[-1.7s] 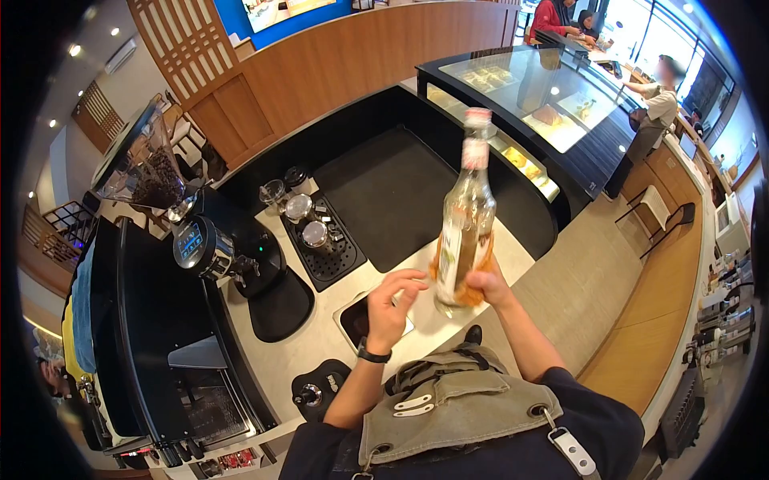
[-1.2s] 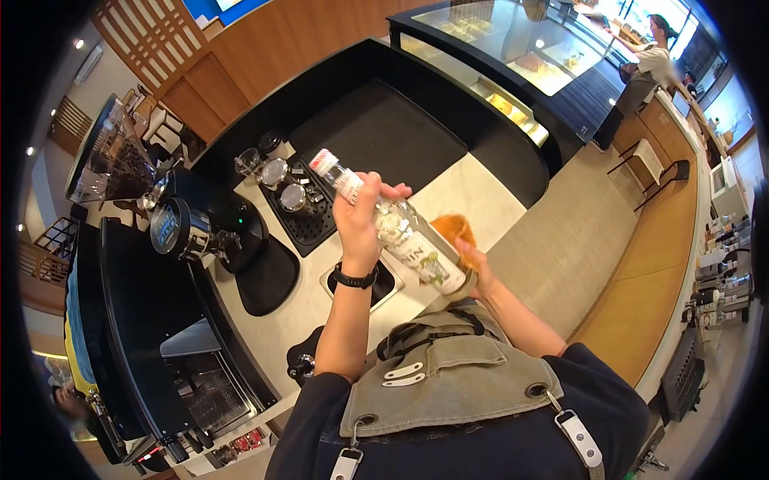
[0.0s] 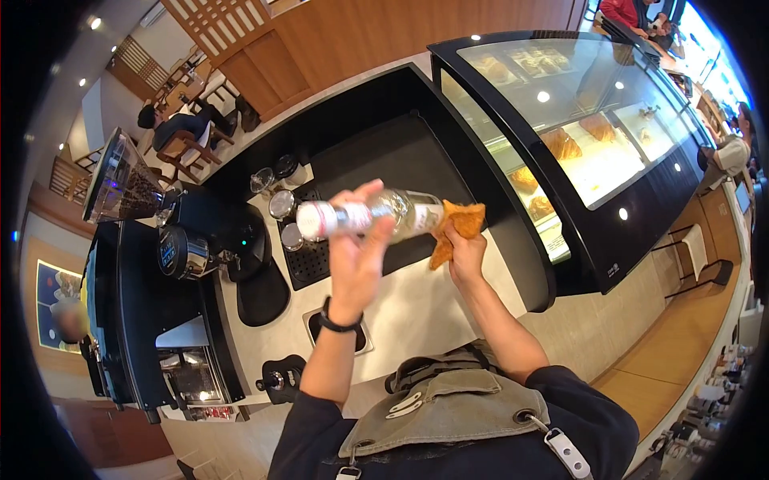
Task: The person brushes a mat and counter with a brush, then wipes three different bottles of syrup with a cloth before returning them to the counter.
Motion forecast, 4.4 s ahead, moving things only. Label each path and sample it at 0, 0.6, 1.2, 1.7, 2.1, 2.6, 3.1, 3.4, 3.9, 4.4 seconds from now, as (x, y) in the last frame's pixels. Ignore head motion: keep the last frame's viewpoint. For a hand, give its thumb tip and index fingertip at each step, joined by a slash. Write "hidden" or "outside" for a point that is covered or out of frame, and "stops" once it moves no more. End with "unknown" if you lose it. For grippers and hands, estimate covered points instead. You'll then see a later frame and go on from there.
clear syrup bottle with white cap and cream label: (382, 215) (403, 100) (406, 95) stops
orange cleaning cloth: (458, 228) (462, 298) (472, 286) (476, 289) (490, 305) (495, 369) (596, 444) outside outside (674, 455)
left hand: (391, 220)/(365, 197) (411, 84)/(397, 72) (410, 77)/(399, 65) (410, 78)/(395, 72) (396, 97)/(371, 88) (465, 363)/(473, 354) (601, 441)/(616, 427) outside (658, 471)/(662, 467) unknown
right hand: (447, 221)/(448, 213) (458, 314)/(456, 312) (467, 302)/(464, 298) (469, 306)/(467, 301) (480, 320)/(476, 304) (503, 370)/(500, 343) (597, 445)/(616, 426) outside/(623, 475) outside (677, 450)/(676, 455)

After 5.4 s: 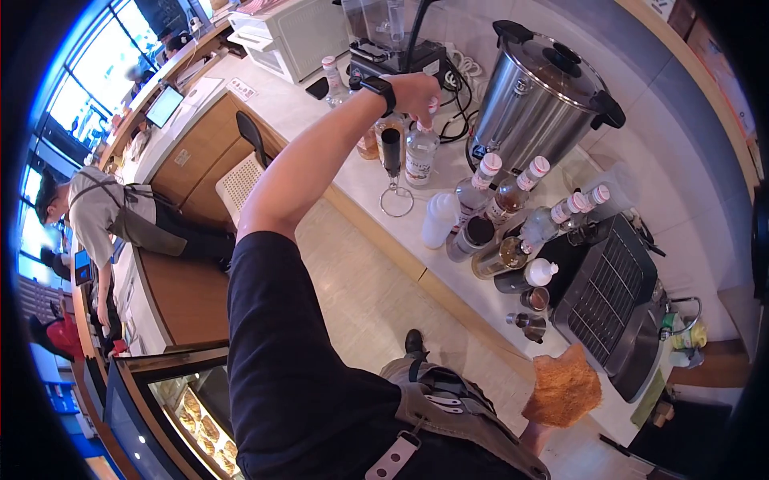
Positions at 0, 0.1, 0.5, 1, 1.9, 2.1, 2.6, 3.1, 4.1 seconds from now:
orange cleaning cloth: (562, 388) (564, 386) (562, 383) (570, 390) (399, 447) (420, 478) outside outside outside
amber syrup bottle with black cap and orange neck: (368, 144) (368, 144) (368, 144) (361, 126) outside outside outside outside outside
left hand: (426, 127)/(430, 110) (423, 128)/(428, 113) (421, 88)/(420, 83) (368, 103)/(360, 94) outside outside unknown
right hand: (554, 359)/(557, 338) (553, 358)/(555, 338) (551, 357)/(551, 336) (556, 361)/(554, 342) (400, 423)/(357, 432) (386, 472)/outside outside outside outside

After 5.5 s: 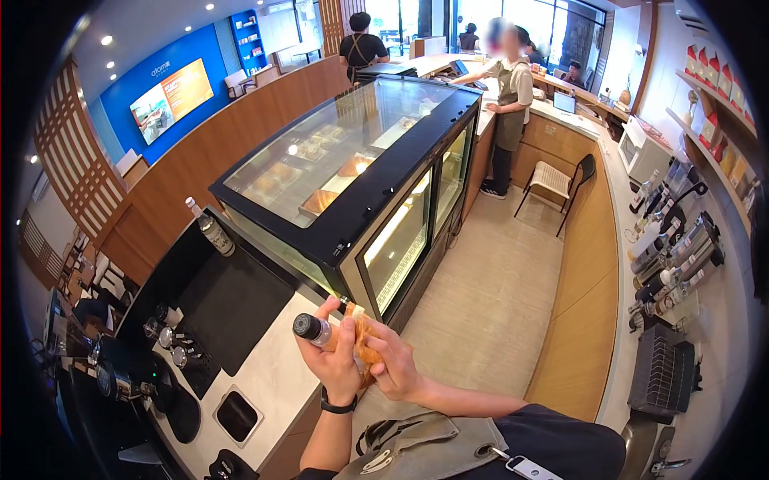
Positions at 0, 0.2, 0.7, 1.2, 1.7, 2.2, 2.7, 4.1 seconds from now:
orange cleaning cloth: (363, 342) (366, 350) (377, 339) (365, 354) (357, 350) (378, 357) (382, 382) (333, 378)
amber syrup bottle with black cap and orange neck: (334, 340) (331, 339) (357, 341) (336, 338) (333, 350) (347, 371) (339, 386) (302, 395)
left hand: (345, 318)/(323, 315) (347, 323)/(330, 316) (373, 340)/(348, 320) (349, 327)/(329, 319) (344, 331)/(324, 331) (348, 361)/(333, 345) (321, 371)/(317, 355) (315, 389)/(288, 378)
right hand: (369, 368)/(361, 335) (366, 382)/(362, 342) (390, 348)/(369, 316) (372, 354)/(352, 327) (361, 363)/(350, 341) (346, 329)/(328, 345) (349, 344)/(333, 366) (317, 406)/(326, 373)

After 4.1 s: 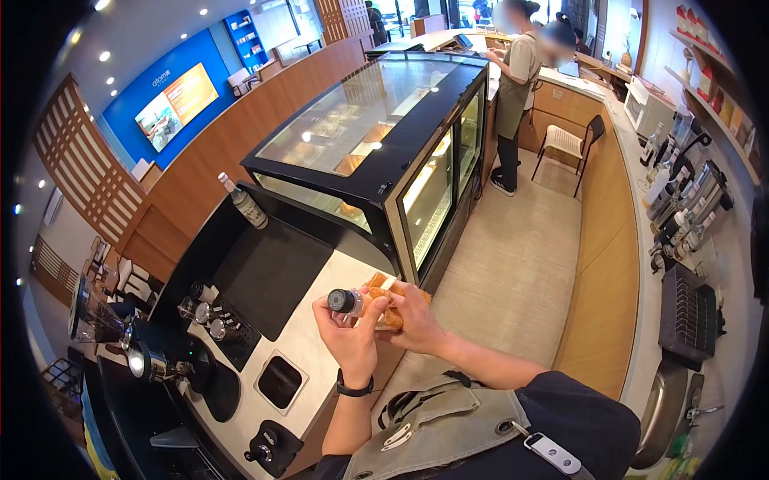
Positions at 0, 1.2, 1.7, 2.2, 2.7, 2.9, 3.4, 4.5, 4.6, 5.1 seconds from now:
orange cleaning cloth: (389, 301) (387, 246) (404, 250) (393, 269) (344, 286) (337, 295) (308, 242) (311, 277) (313, 281) (319, 287)
amber syrup bottle with black cap and orange neck: (364, 310) (348, 232) (356, 227) (337, 229) (278, 236) (277, 264) (267, 245) (252, 259) (270, 256) (243, 245)
left hand: (378, 301)/(350, 294) (329, 211)/(314, 211) (333, 219)/(310, 214) (319, 225)/(292, 225) (289, 256)/(267, 233) (310, 287)/(290, 255) (291, 262)/(276, 245) (277, 275)/(255, 252) (292, 275)/(262, 253) (267, 250)/(242, 243)
right hand: (373, 336)/(383, 294) (384, 233)/(364, 230) (403, 228)/(381, 237) (398, 249)/(382, 257) (347, 265)/(335, 273) (339, 276)/(329, 284) (305, 254)/(309, 241) (313, 258)/(297, 264) (314, 256)/(296, 262) (323, 270)/(318, 267)

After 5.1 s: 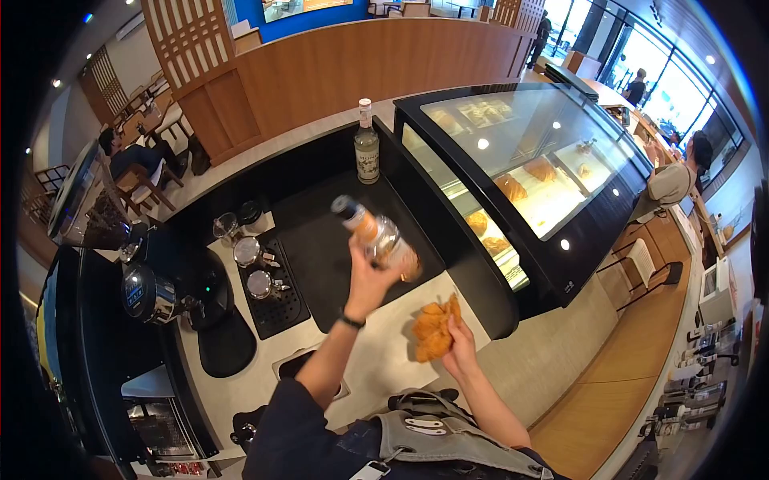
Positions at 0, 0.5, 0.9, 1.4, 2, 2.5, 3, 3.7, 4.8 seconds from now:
orange cleaning cloth: (434, 329) (483, 386) (481, 384) (483, 388) (507, 387) (574, 417) (659, 423) (659, 411) (658, 467)
amber syrup bottle with black cap and orange neck: (381, 241) (381, 159) (376, 161) (381, 159) (380, 160) (380, 160) (380, 160) hidden hidden
left hand: (409, 264)/(372, 227) (388, 177)/(368, 155) (389, 187)/(365, 161) (387, 189)/(366, 159) (374, 180)/(344, 173) (570, 414)/(570, 401) (678, 411)/(676, 408) (675, 399)/(683, 389) (733, 345)/(733, 344)
right hand: (452, 316)/(442, 303) (502, 376)/(493, 367) (500, 376)/(494, 368) (501, 380)/(497, 371) (512, 379)/(522, 368) (584, 422)/(582, 401) (654, 439)/(660, 419) (662, 420)/(662, 404) (661, 471)/(657, 478)

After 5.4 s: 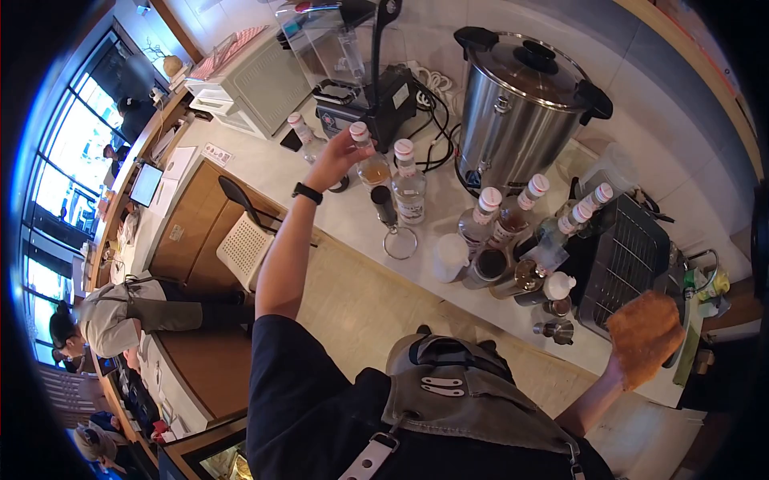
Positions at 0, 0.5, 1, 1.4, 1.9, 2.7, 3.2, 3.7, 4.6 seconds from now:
orange cleaning cloth: (645, 337) (635, 349) (462, 335) outside outside outside outside outside outside
golden syrup bottle with white cap: (370, 161) (315, 163) (307, 451) outside outside hidden outside outside outside
left hand: (372, 152)/(370, 134) (286, 146)/(277, 133) outside/(275, 472) outside unknown
right hand: (668, 326)/(667, 315) (672, 318)/(669, 310) (484, 312)/(458, 316) outside outside outside outside outside outside

